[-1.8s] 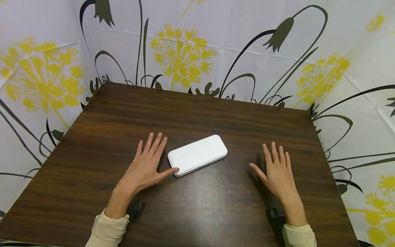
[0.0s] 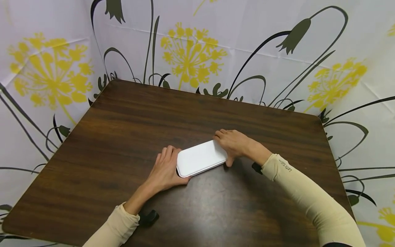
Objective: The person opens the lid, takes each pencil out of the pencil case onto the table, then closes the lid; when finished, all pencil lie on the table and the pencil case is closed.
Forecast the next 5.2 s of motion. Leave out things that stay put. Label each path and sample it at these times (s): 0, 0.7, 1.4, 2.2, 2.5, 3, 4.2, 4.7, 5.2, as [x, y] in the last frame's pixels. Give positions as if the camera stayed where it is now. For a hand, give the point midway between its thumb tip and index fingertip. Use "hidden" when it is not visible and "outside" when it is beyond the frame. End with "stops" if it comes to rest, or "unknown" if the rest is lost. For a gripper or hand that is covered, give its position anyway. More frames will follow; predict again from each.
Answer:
white pencil case: [202, 158] [203, 158] [201, 157] [199, 148] [200, 147] hidden [200, 147] stops
right hand: [212, 150] [212, 148] [224, 152] [205, 119] [208, 118] [216, 145] stops

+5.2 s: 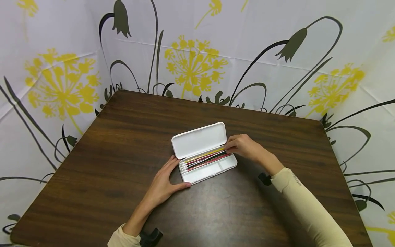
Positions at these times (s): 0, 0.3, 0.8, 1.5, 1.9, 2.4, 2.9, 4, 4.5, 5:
black striped pencil: [206, 158] [209, 157] [239, 144] [262, 149] [262, 151] [277, 151] stops
red pencil: hidden hidden hidden hidden hidden hidden hidden [206, 159] [206, 158] [213, 155]
right hand: [217, 151] [220, 152] [254, 146] [275, 152] [273, 155] [254, 143] [220, 142] [215, 151] [217, 151] [227, 151]

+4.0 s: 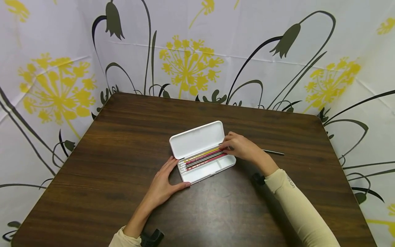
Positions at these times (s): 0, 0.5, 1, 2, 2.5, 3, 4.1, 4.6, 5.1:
red pencil: [204, 158] [205, 159] [213, 154] [264, 151] [261, 152] [259, 152] [272, 155] stops
right hand: [214, 150] [215, 150] [225, 150] [275, 155] [270, 156] [271, 155] [217, 150] [214, 150] [222, 149]

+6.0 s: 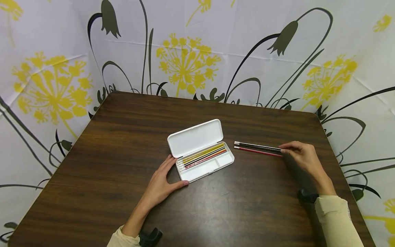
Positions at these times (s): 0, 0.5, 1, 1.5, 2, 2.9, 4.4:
right hand: [272, 149] [269, 150] [269, 151] [234, 145] [211, 145] [210, 152] [209, 154]

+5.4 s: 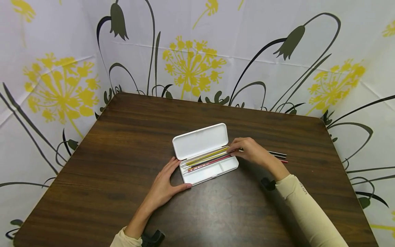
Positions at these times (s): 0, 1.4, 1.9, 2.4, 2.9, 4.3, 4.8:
black striped pencil: [212, 158] [263, 145] [262, 145] [271, 146] stops
yellow pencil: hidden [206, 157] [206, 157] [206, 157] [206, 157] [260, 143] [262, 147]
right hand: [221, 154] [274, 148] [271, 147] [229, 145] [218, 155] [272, 147] [274, 151]

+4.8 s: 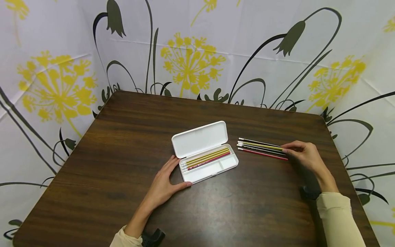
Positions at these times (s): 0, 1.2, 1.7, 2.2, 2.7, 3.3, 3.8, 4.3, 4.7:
yellow pencil: [262, 145] [274, 149] stops
right hand: [274, 149] [224, 146] [216, 150] [213, 154] [216, 150] [216, 152] [216, 153] [218, 152] [223, 151]

